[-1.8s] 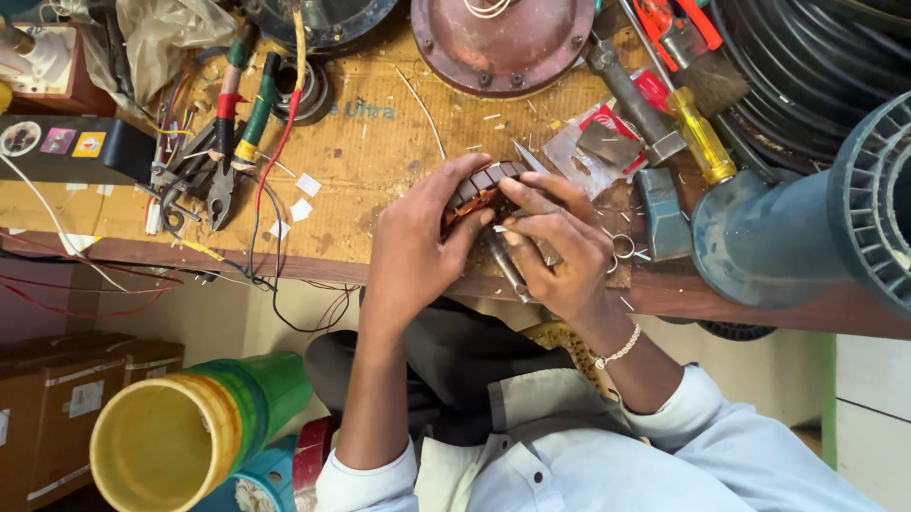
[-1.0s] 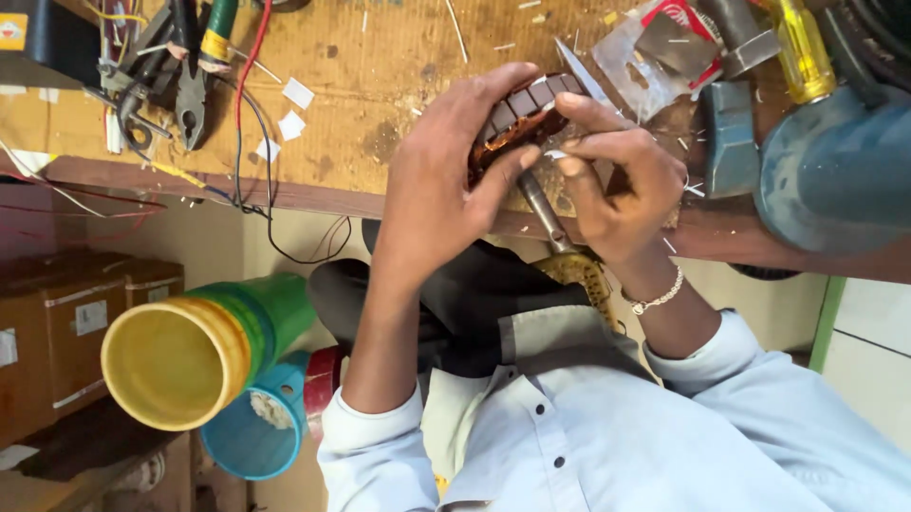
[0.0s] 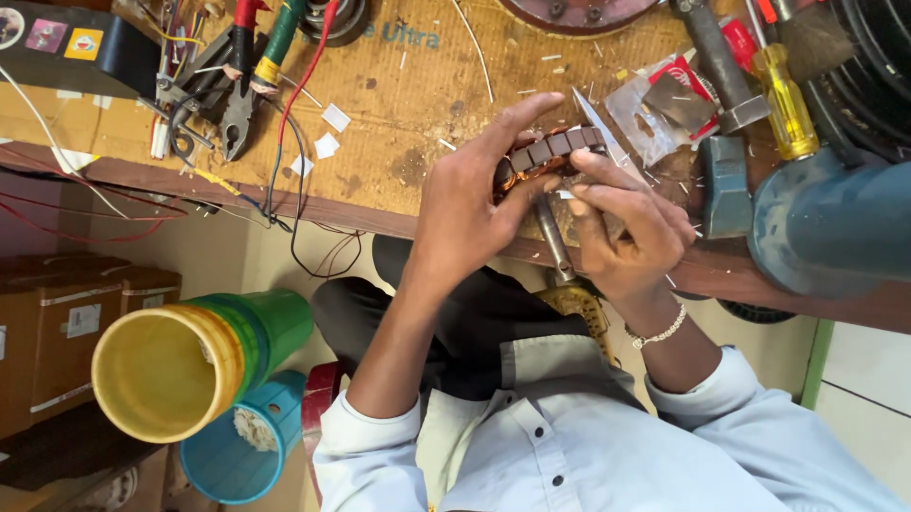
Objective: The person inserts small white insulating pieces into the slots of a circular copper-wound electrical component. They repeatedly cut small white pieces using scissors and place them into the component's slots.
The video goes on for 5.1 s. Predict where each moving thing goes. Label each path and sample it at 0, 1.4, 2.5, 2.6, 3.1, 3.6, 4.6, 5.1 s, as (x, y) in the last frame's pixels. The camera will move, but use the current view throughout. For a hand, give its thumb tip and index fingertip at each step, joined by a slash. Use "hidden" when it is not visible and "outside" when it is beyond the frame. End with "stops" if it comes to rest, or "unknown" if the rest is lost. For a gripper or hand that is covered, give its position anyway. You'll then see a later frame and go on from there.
copper-wound circular stator with shaft: (547, 158) (543, 164) (539, 172) (541, 173) (557, 176) (567, 174) (564, 169) (560, 144)
small white insulating piece: (565, 195) (573, 162) (569, 175) (567, 179) (572, 183) (583, 183) (572, 179) (566, 149)
left hand: (552, 185)/(549, 102) (554, 177)/(562, 124) (552, 179)/(560, 134) (554, 192)/(562, 127) (562, 196)/(568, 136) (575, 195)/(574, 130) (569, 187)/(562, 131) (545, 174)/(546, 125)
right hand: (579, 191)/(592, 188) (586, 156)/(596, 154) (581, 175)/(590, 160) (579, 181)/(590, 162) (593, 189)/(600, 173) (608, 191)/(607, 180) (589, 203)/(585, 184) (579, 159)/(583, 150)

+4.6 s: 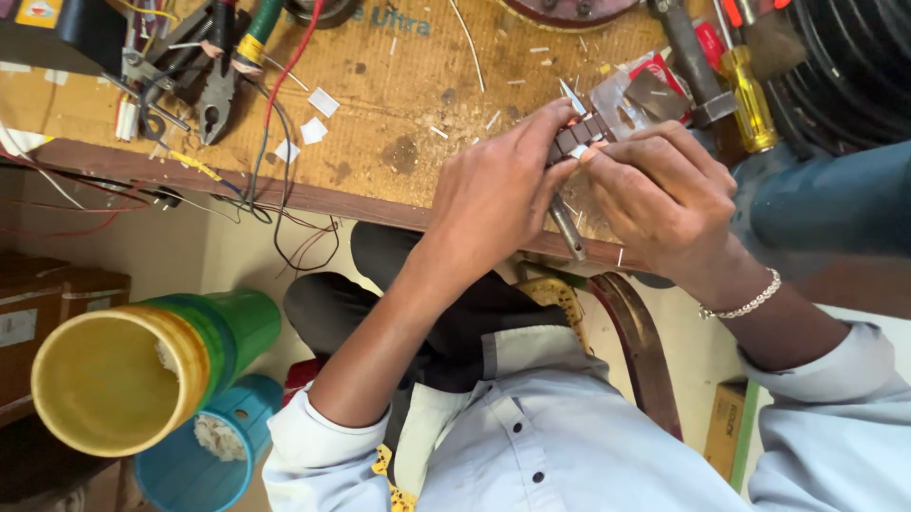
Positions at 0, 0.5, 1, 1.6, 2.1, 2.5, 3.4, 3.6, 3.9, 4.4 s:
copper-wound circular stator with shaft: (568, 142) (562, 117) (570, 120) (567, 133) (555, 187) (545, 198) stops
small white insulating piece: (579, 151) (573, 120) (579, 129) (571, 147) (569, 207) (559, 220) (559, 230) (561, 229) (561, 230) hidden
left hand: (572, 161)/(566, 103) (546, 149)/(548, 98) (547, 152)/(542, 112) (541, 160)/(551, 114) (575, 222)/(560, 151) (563, 218)/(527, 178) (562, 230)/(528, 188) (565, 230)/(531, 188) (565, 230)/(531, 188) (572, 243)/(538, 203)
right hand: (595, 177)/(595, 155) (585, 130)/(591, 121) (595, 137)/(590, 130) (589, 151)/(584, 142) (576, 203)/(582, 157) (563, 216)/(564, 169) (560, 222)/(564, 180) (561, 222)/(565, 177) (568, 222)/(567, 184) (570, 236)/(572, 195)

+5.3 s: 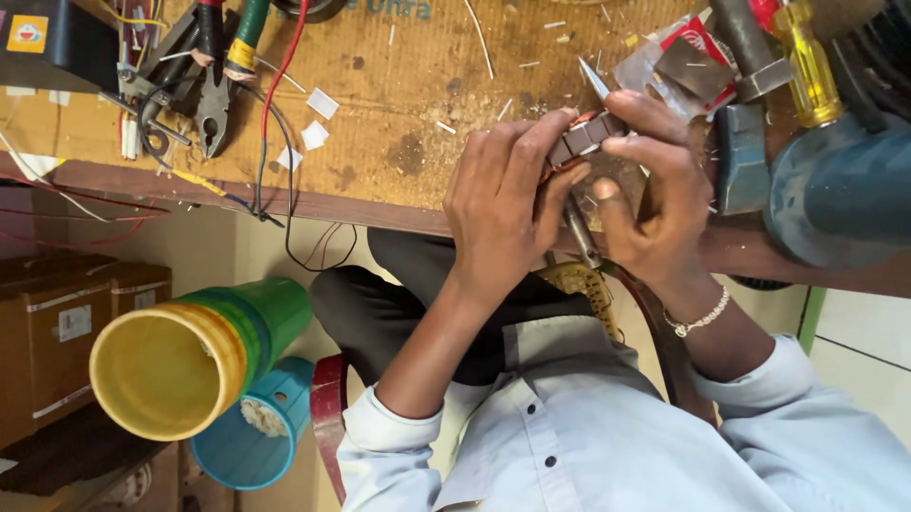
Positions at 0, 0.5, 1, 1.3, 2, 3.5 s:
copper-wound circular stator with shaft: (578, 142) (580, 132) (575, 127) (570, 138) (550, 97) (556, 95)
steel scissors: (604, 94) (604, 94) (604, 94) (604, 94) (604, 94) (668, 208)
left hand: (580, 164)/(564, 111) (571, 156)/(560, 105) (571, 159)/(564, 102) (558, 175)/(562, 117) (552, 159)/(582, 98) (351, 236)/(343, 226)
right hand: (601, 172)/(618, 138) (624, 155)/(609, 132) (702, 161)/(667, 148) (704, 180)/(671, 162) (697, 185)/(670, 186) (693, 264)/(712, 208)

